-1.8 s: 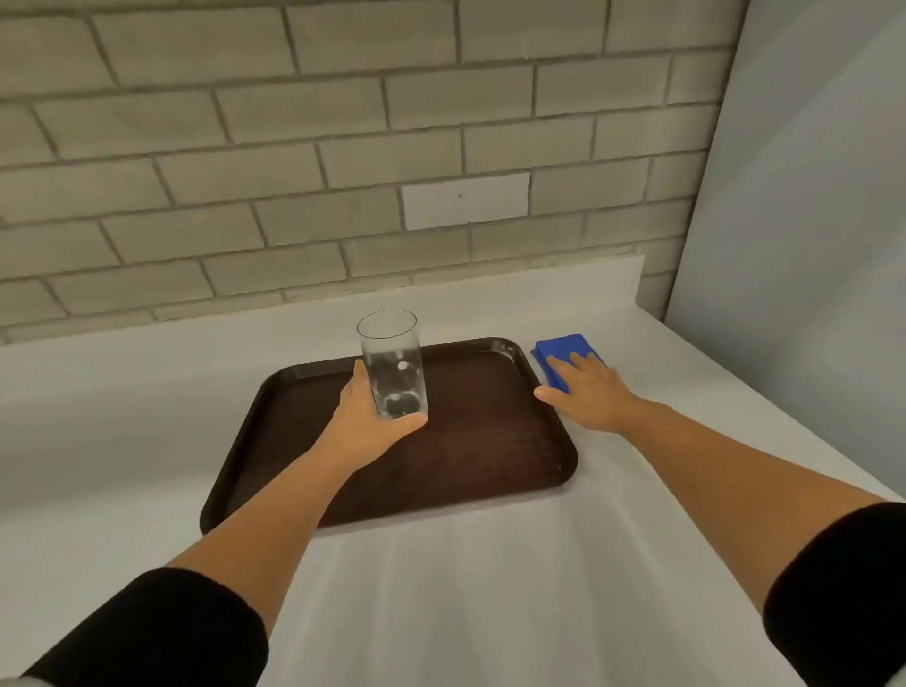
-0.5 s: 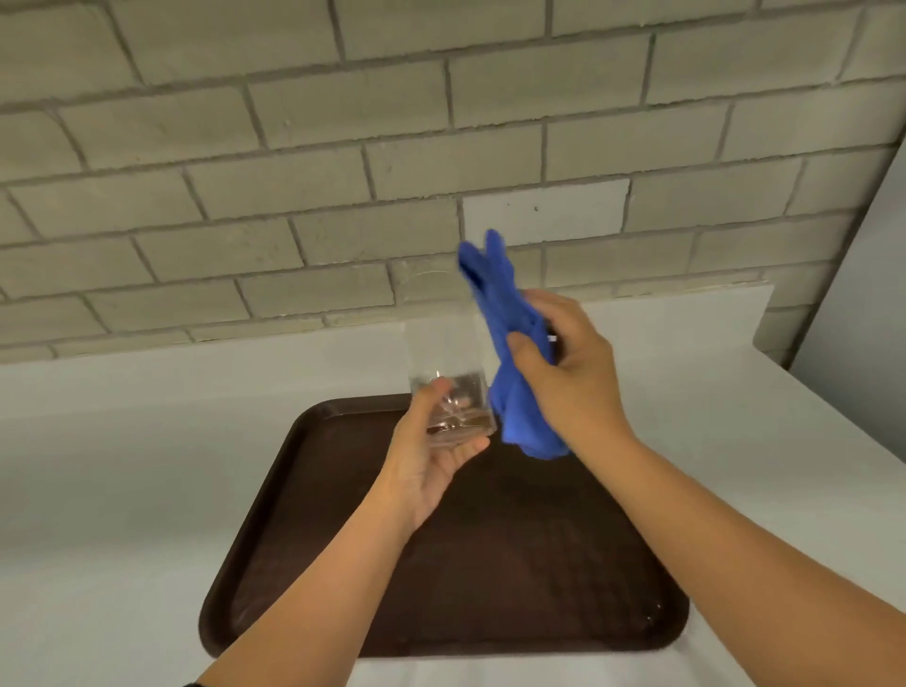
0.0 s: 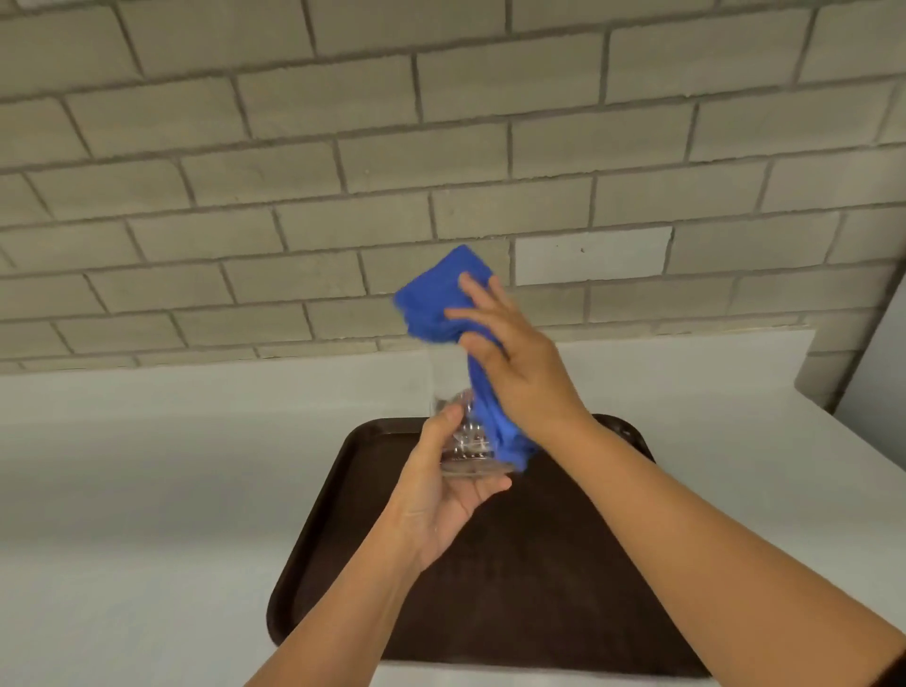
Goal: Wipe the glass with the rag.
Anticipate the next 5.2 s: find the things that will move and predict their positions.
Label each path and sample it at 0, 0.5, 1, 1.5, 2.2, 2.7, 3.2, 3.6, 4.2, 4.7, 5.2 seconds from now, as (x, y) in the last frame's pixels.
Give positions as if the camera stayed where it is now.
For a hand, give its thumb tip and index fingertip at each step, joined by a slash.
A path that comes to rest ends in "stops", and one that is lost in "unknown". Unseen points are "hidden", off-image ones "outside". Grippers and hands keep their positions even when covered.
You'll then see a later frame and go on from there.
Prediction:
clear drinking glass: (469, 387) (465, 370) (505, 378) (529, 329) (465, 356) (488, 359) (491, 364) (438, 366) (444, 371) (488, 394) (457, 380)
blue rag: (470, 340) (491, 412) (528, 396) (540, 375) (478, 310) (515, 356) (517, 375) (470, 401) (466, 356) (515, 401) (500, 396)
left hand: (473, 407)/(506, 406) (473, 394)/(494, 382) (509, 398)/(526, 412) (524, 355)/(490, 305) (479, 368)/(497, 350) (484, 399)/(486, 357) (490, 370)/(446, 317) (418, 348)/(463, 354) (438, 376)/(479, 363) (481, 381)/(485, 365) (487, 375)/(457, 364)
right hand: (463, 332)/(438, 305) (488, 374)/(508, 323) (564, 336)/(510, 355) (582, 316)/(529, 327) (462, 300)/(456, 242) (532, 316)/(499, 323) (533, 308)/(498, 325) (466, 342)/(442, 318) (460, 299)/(478, 256) (531, 336)/(501, 358) (497, 327)/(482, 308)

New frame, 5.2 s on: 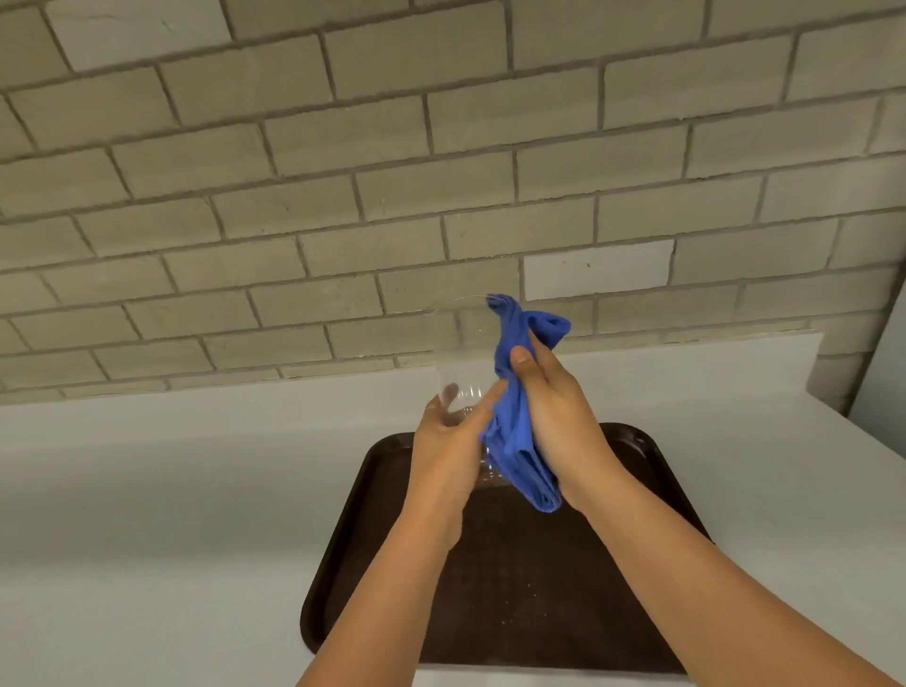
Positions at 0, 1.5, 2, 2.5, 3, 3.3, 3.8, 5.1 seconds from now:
clear drinking glass: (476, 392) (499, 399) (455, 386) (436, 387) (461, 392) (449, 398) (466, 372) (472, 366)
blue rag: (518, 404) (535, 412) (486, 409) (462, 372) (482, 368) (485, 430) (509, 429) (507, 352)
left hand: (504, 386)/(474, 377) (494, 368)/(462, 365) (469, 367)/(495, 375) (438, 371)/(483, 372) (456, 379)/(501, 383) (458, 386)/(501, 398) (478, 374)/(498, 366) (481, 390)/(516, 379)
right hand: (511, 341)/(496, 324) (543, 354)/(511, 369) (483, 377)/(490, 319) (449, 332)/(460, 276) (464, 315)/(477, 275) (471, 379)/(483, 329) (505, 357)/(470, 371) (503, 288)/(489, 275)

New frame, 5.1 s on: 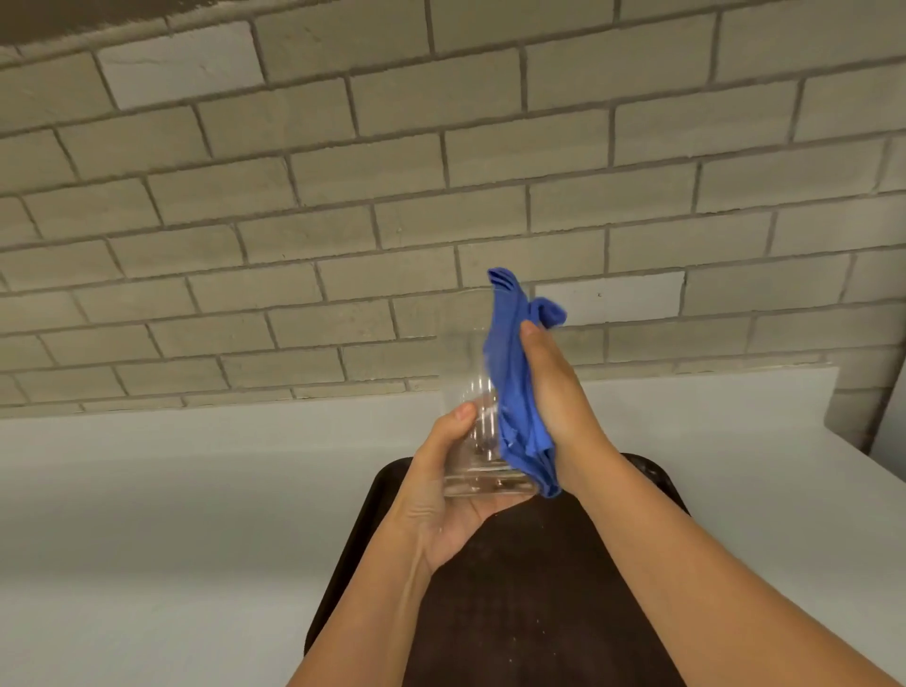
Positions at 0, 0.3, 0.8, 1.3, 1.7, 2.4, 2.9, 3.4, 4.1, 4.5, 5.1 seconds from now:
clear drinking glass: (484, 397) (502, 425) (463, 422) (463, 434) (446, 433) (461, 434) (458, 443) (460, 421) (455, 424) (450, 397) (481, 394)
blue rag: (518, 382) (533, 426) (508, 408) (475, 377) (452, 464) (501, 417) (464, 422) (511, 463) (489, 452) (494, 382) (515, 461)
left hand: (493, 421)/(527, 410) (513, 413)/(477, 378) (491, 401)/(465, 383) (448, 412)/(511, 416) (439, 442)/(470, 446) (443, 420)/(501, 420) (441, 428)/(488, 439) (469, 418)/(482, 412) (486, 421)/(502, 412) (478, 420)/(489, 382) (503, 408)/(444, 360)
right hand: (515, 320)/(502, 306) (542, 359)/(511, 370) (501, 357)/(491, 318) (474, 364)/(451, 311) (463, 464)/(433, 405) (497, 387)/(478, 351) (462, 411)/(425, 369) (506, 413)/(482, 403) (479, 419)/(478, 368) (493, 321)/(467, 308) (525, 395)/(493, 394)

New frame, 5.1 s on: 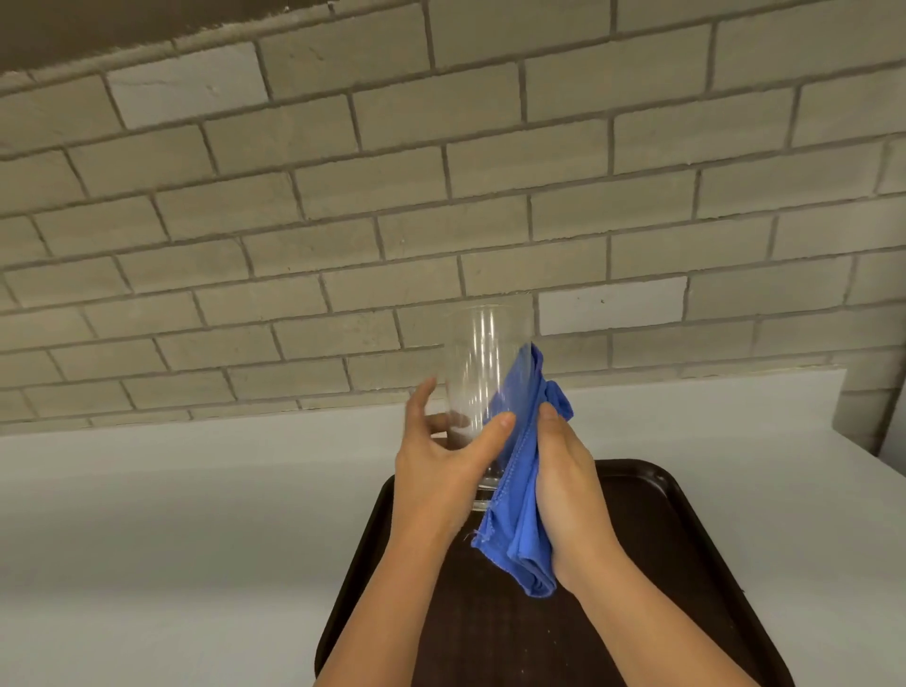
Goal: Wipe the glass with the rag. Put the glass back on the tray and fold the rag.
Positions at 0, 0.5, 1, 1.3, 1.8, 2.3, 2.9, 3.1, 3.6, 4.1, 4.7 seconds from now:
clear drinking glass: (488, 404) (441, 420) (464, 393) (487, 414) (509, 496) (526, 501) (524, 494) stops
blue rag: (524, 470) (473, 457) (516, 444) (581, 515) (663, 509) (664, 520) (654, 495) (698, 482) (833, 516) (877, 617) (796, 578)
left hand: (510, 417)/(451, 370) (464, 434)/(484, 414) (503, 409)/(456, 377) (519, 428)/(461, 391) (547, 526)/(490, 481) (563, 536)/(506, 486) (707, 422)/(667, 414) (709, 413)/(707, 427) (818, 460)/(819, 455) (807, 512)/(809, 484) (724, 491)/(716, 477)
right hand: (532, 404)/(500, 403) (467, 425)/(457, 363) (521, 374)/(490, 399) (578, 452)/(562, 471) (680, 454)/(652, 466) (681, 464)/(649, 473) (652, 461)/(630, 437) (736, 456)/(711, 438) (860, 451)/(879, 419) (856, 522)/(856, 494) (764, 486)/(759, 480)

